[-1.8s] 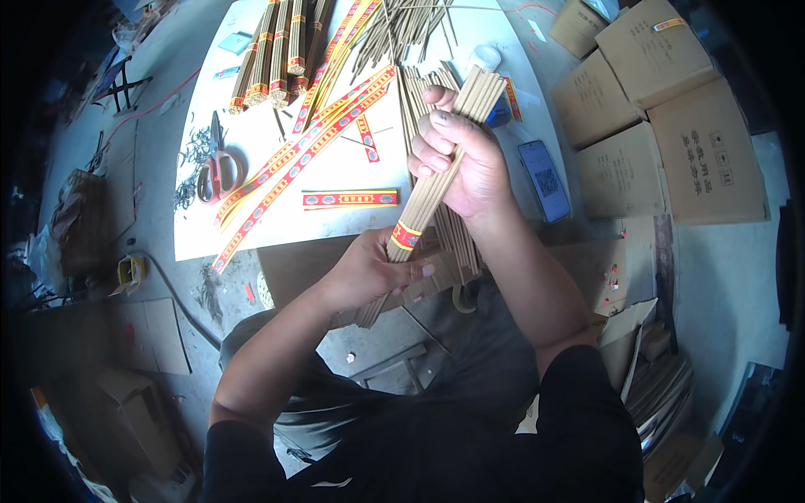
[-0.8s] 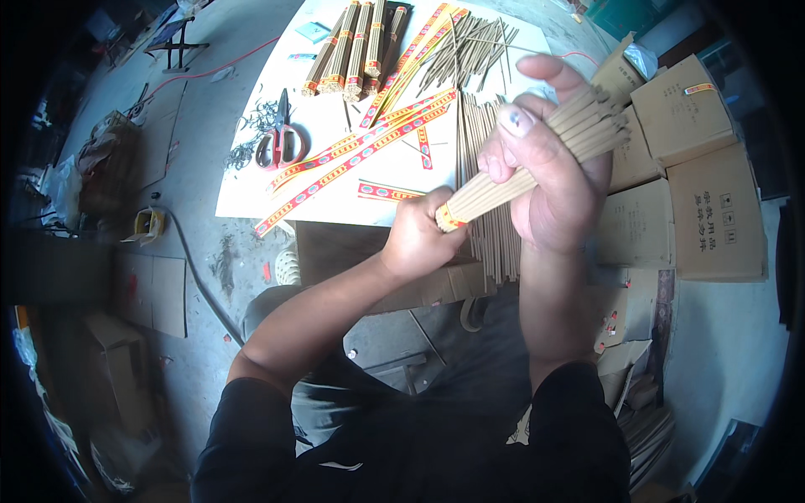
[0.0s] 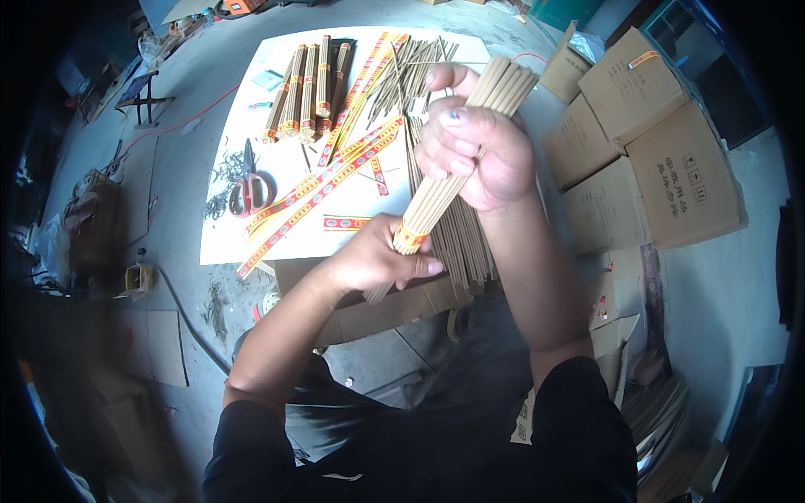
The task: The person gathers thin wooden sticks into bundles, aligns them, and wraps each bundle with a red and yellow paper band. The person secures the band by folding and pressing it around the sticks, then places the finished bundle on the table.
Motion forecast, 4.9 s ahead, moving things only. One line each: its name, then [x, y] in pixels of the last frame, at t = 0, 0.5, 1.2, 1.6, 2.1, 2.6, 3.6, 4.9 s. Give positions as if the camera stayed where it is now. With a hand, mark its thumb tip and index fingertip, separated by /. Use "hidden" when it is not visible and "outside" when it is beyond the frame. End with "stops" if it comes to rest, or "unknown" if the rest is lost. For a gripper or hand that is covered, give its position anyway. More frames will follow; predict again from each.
bundle of thin wooden sticks: [434, 195] [424, 229] [408, 241] [397, 268] [414, 268] [398, 266] [405, 260] [315, 239]
left hand: [439, 257]/[422, 252] [414, 287]/[403, 285] [429, 273]/[423, 255] [426, 288]/[424, 279] [424, 293]/[423, 271] [423, 262]/[423, 250] [417, 255]/[417, 266] [306, 182]/[328, 196]
right hand: [447, 106]/[421, 80] [437, 159]/[427, 143] [368, 252]/[363, 233] [376, 227]/[361, 209] [373, 291]/[352, 237] [402, 190]/[401, 189] [411, 192]/[405, 206] [376, 228]/[377, 216]

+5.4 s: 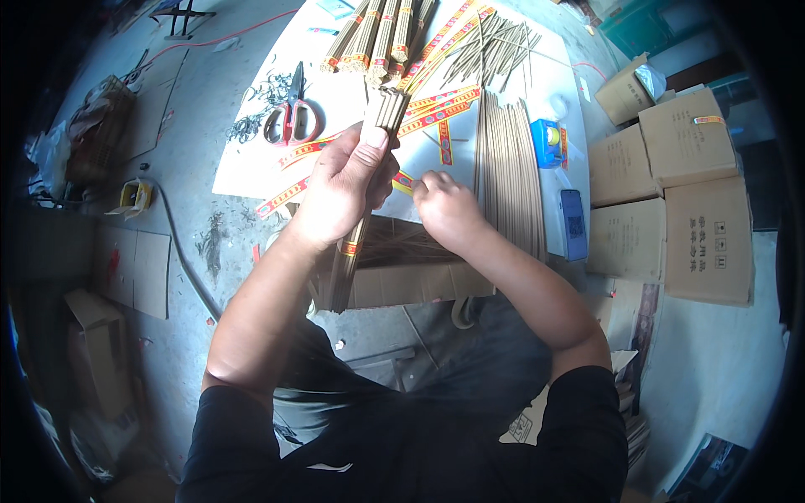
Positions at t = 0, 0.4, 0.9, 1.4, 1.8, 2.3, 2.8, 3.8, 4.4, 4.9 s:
bundle of thin wooden sticks: [361, 201] [372, 203] [381, 213] [409, 227] [415, 228] [409, 206] [428, 220] [415, 206] [395, 224] [387, 243]
short red and yellow paper band: [402, 184] [409, 183] hidden hidden hidden [484, 174] [475, 205] [486, 224] [502, 229] [507, 239]
small stack of short red and yellow paper bands: [402, 185] [410, 184] hidden hidden hidden [455, 209] stops
left hand: [380, 129]/[396, 147] [394, 136]/[408, 138] [411, 146]/[424, 141] [459, 177]/[457, 174] [459, 181]/[456, 176] [441, 189]/[444, 184] [453, 222]/[456, 189] [451, 205]/[457, 178] [465, 206]/[465, 184] [469, 237]/[470, 209]
right hand: [427, 201]/[426, 193] [428, 205]/[430, 196] [432, 205]/[433, 197] [432, 205]/[437, 194] [439, 208]/[442, 204] [486, 170]/[480, 163] [496, 206]/[486, 207] [502, 219]/[490, 212] [499, 225]/[501, 213] [504, 221]/[502, 215]

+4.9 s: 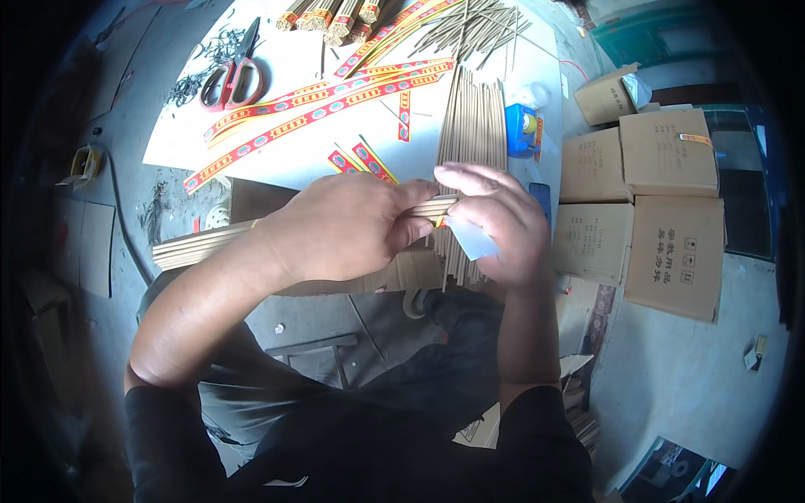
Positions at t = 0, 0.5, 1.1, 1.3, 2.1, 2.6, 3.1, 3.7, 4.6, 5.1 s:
bundle of thin wooden sticks: [321, 229] [327, 219] [332, 214] [335, 217] [328, 223] [322, 224] [321, 225] [326, 216] [336, 220] [347, 228]
short red and yellow paper band: [465, 234] [467, 231] [466, 232] [473, 235] [468, 232] [462, 200] [448, 189] [444, 202] [433, 233] [438, 240]
left hand: [419, 228]/[424, 195] [428, 202]/[444, 188] [429, 186]/[437, 172] [435, 191]/[441, 177] [437, 209]/[439, 192] [432, 212]/[430, 194] [424, 216]/[425, 198] [415, 232]/[424, 204] [397, 252]/[439, 202] [397, 244]/[453, 227]
right hand: [465, 213]/[462, 206] [467, 207]/[467, 204] [472, 217]/[474, 219] [471, 215]/[477, 217] [463, 210]/[468, 209] [456, 204]/[474, 190] [447, 199]/[477, 168] [440, 207]/[461, 173] [428, 209]/[444, 196] [438, 199]/[436, 191]

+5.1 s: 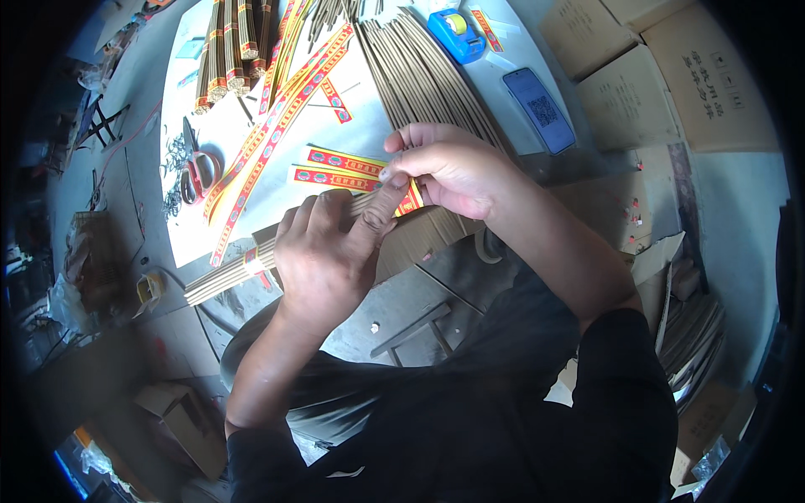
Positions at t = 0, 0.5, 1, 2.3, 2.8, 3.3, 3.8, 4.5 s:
bundle of thin wooden sticks: [306, 236] [312, 245] [326, 259] [333, 259] [339, 256] [341, 252] [344, 255] [346, 259]
short red and yellow paper band: [406, 195] [334, 152] [352, 160] [386, 173] [384, 181] [383, 172] [388, 173] [391, 179]
left hand: [370, 221]/[399, 177] [286, 184]/[333, 144] [334, 171]/[372, 190] [343, 182]/[386, 186] [368, 195]/[386, 160] [360, 173]/[399, 176] [373, 173]/[406, 182] [367, 174]/[404, 173]
right hand: [383, 157]/[384, 150] [392, 129]/[368, 108] [394, 207]/[389, 198] [410, 181]/[412, 175] [402, 184]/[401, 178] [408, 188]/[402, 181] [407, 190]/[406, 186] [396, 183]/[402, 180]

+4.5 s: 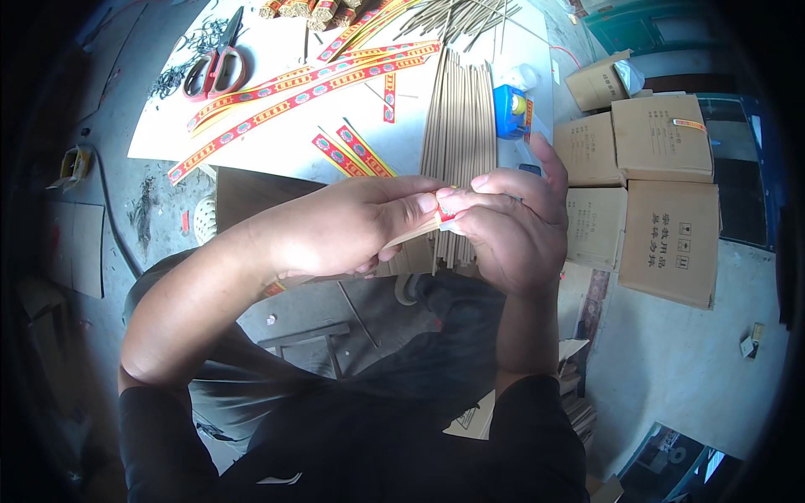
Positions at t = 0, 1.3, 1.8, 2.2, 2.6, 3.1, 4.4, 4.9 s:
bundle of thin wooden sticks: [352, 251] [369, 237] [385, 212] [406, 161] [438, 153] [437, 149] [431, 141] [406, 157]
short red and yellow paper band: [447, 207] [439, 201] [438, 187] [434, 144] [455, 147] [449, 144] [449, 130] [469, 129]
small piece of clear tape: hidden hidden hidden hidden hidden [510, 125] [523, 130] [488, 141]
left hand: [438, 192]/[440, 204] [420, 214]/[424, 191] [433, 203]/[419, 194] [430, 150]/[428, 152] [445, 144]/[451, 152] [439, 138]/[446, 142] [440, 128]/[450, 136] [452, 146]/[447, 138]
right hand: [458, 215]/[465, 216] [447, 213]/[456, 186] [450, 199]/[442, 146] [536, 132]/[534, 129] [510, 121]/[510, 126] [517, 120]/[511, 124] [528, 128]/[524, 129] [497, 153]/[500, 144]

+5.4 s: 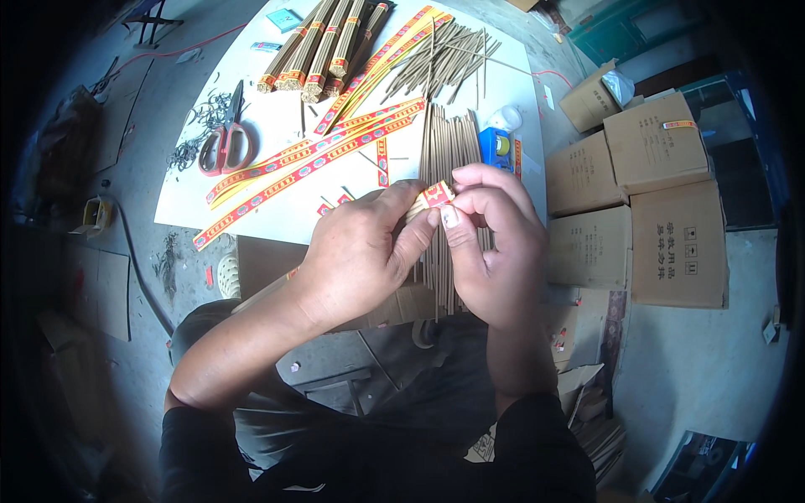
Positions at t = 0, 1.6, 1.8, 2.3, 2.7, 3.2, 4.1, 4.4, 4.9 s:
bundle of thin wooden sticks: [371, 236] [408, 227] [406, 231] [327, 251] [458, 303] [495, 162] [469, 224] [468, 237] [414, 272]
short red and yellow paper band: [436, 196] [431, 212] [433, 218] [361, 130] hidden hidden hidden hidden hidden
left hand: [430, 221]/[416, 197] [418, 243]/[409, 202] [416, 243]/[410, 205] [342, 156]/[367, 174] [333, 152]/[371, 200] [327, 155]/[339, 197] [398, 291]/[390, 271] [400, 309]/[397, 293] [422, 305]/[418, 277]
right hand: [449, 209]/[457, 209] [443, 190]/[414, 194] [489, 203]/[410, 191] [449, 179]/[466, 128] [432, 316]/[504, 297] [456, 138]/[480, 117] [531, 151]/[530, 142] [535, 167]/[529, 149] [381, 266]/[381, 229]

